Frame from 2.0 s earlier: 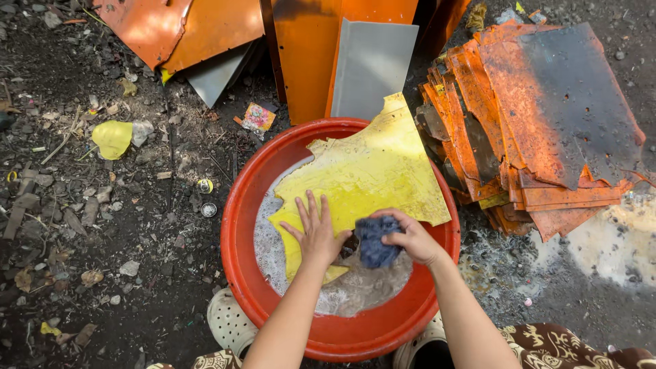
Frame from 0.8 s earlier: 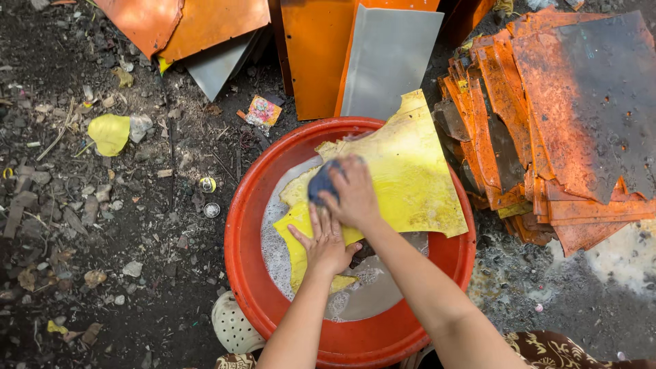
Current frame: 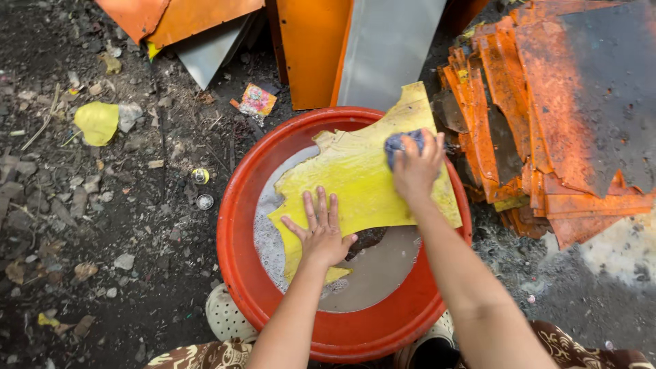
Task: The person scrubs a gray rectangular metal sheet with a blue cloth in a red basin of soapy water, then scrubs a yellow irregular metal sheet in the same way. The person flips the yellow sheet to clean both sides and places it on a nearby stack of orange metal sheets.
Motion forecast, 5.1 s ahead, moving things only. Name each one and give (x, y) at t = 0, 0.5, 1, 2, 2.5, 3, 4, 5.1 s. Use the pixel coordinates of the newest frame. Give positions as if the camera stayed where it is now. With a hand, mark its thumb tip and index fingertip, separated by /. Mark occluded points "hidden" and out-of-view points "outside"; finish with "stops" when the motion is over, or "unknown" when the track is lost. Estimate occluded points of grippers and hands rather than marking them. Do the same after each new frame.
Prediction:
yellow irregular metal sheet: (364, 174) (366, 174) (367, 172) (369, 174) (367, 169) (370, 168) (372, 146) (379, 138)
blue cloth: (405, 147) (407, 171) (419, 110) (397, 203) (466, 170) (320, 227) (332, 251) (379, 282)
left hand: (356, 239)/(331, 196) (359, 234)/(334, 195) (362, 235)/(338, 199) (364, 236)/(337, 201) (319, 245)/(281, 227) (324, 247)/(303, 221) (315, 230)/(315, 217) (335, 249)/(319, 230)
right hand: (399, 150)/(405, 137) (392, 182)/(398, 168) (415, 119)/(420, 104) (395, 223)/(389, 205) (467, 168)/(473, 154) (319, 237)/(311, 225) (340, 254)/(328, 244) (374, 287)/(360, 268)

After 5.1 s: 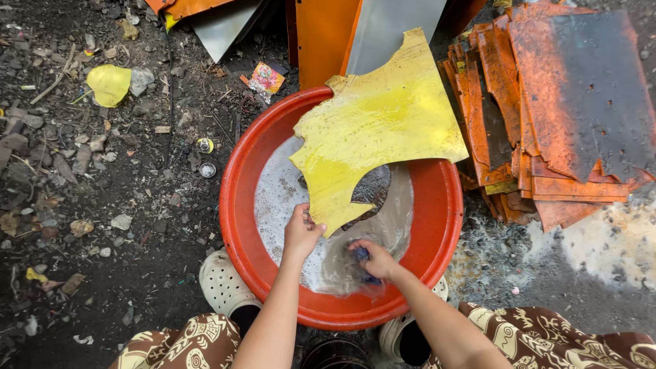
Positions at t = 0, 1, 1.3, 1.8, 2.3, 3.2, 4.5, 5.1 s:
yellow irregular metal sheet: (377, 121) (372, 121) (376, 118) (372, 122) (309, 169) (289, 170) (299, 162) (301, 168)
blue cloth: (365, 261) (324, 199) (307, 177) (322, 187) (404, 203) (331, 154) (398, 156) (391, 198)
left hand: (326, 225)/(311, 207) (329, 220)/(319, 205) (329, 219)/(318, 204) (320, 219)/(313, 205) (201, 188)/(187, 161) (357, 238)/(328, 175) (361, 235)/(338, 170) (366, 222)/(341, 162)
right hand: (360, 266)/(347, 248) (327, 199)/(308, 186) (307, 180)/(300, 157) (335, 193)/(322, 178) (416, 204)/(413, 191) (336, 152)/(335, 139) (403, 141)/(415, 148) (405, 178)/(408, 177)

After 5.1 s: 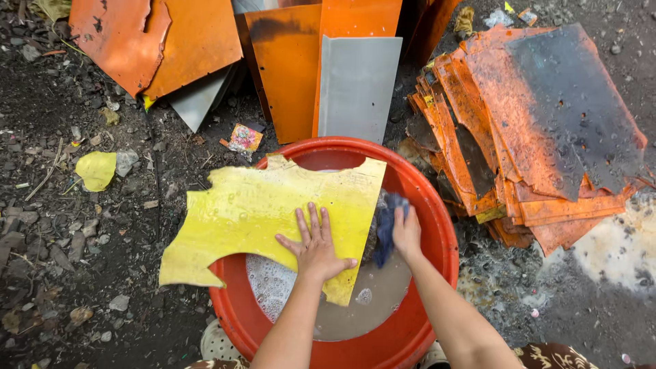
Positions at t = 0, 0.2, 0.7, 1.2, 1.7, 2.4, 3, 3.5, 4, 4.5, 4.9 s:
yellow irregular metal sheet: (282, 217) (286, 195) (283, 195) (278, 195) (285, 185) (278, 189) (335, 82) (419, 33) outside (360, 55) (360, 55)
blue cloth: (387, 223) (393, 240) (376, 267) (343, 223) (341, 244) (377, 282) stops
left hand: (356, 261)/(321, 203) (356, 243)/(328, 195) (340, 264)/(303, 226) (335, 260)/(280, 242) (328, 263)/(284, 231) (309, 240)/(293, 228) (311, 165)/(305, 150) (345, 65)/(347, 52) (314, 27)/(312, 11) (332, 119)/(312, 84) (352, 184)/(350, 164)
right hand: (397, 203)/(401, 199) (384, 263)/(387, 229) (378, 273)/(384, 254) (346, 221)/(337, 208) (345, 258)/(342, 250) (393, 274)/(398, 260) (390, 247)/(392, 235) (446, 133)/(458, 120) (457, 20)/(460, 20) (392, 117)/(409, 96) (549, 163)/(564, 155)

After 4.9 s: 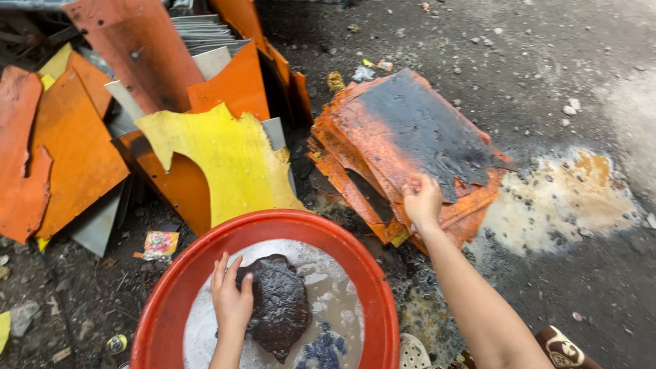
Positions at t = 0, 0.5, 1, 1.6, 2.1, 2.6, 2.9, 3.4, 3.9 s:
blue cloth: (323, 348) (323, 348) (323, 348) (323, 348) (323, 348) outside outside (272, 281) (234, 306)
orange metal sheet with gray-black patch: (415, 133) (408, 135) (389, 151) (320, 188) (253, 295) (266, 284) (241, 287) (260, 273) (250, 288)
left hand: (249, 274)/(240, 257) (338, 251)/(335, 235) (354, 196)/(335, 188) (307, 265)/(296, 256) (306, 353)/(301, 356) (271, 358)/(266, 348) (257, 344)/(257, 334) (252, 295)/(245, 281) (290, 285)/(282, 264)
right hand: (403, 189)/(411, 179) (432, 192)/(442, 185) (401, 207)/(399, 211) (361, 264)/(361, 261) (348, 294)/(341, 293) outside outside/(290, 360) (317, 283)/(324, 254) (289, 339)/(301, 272)

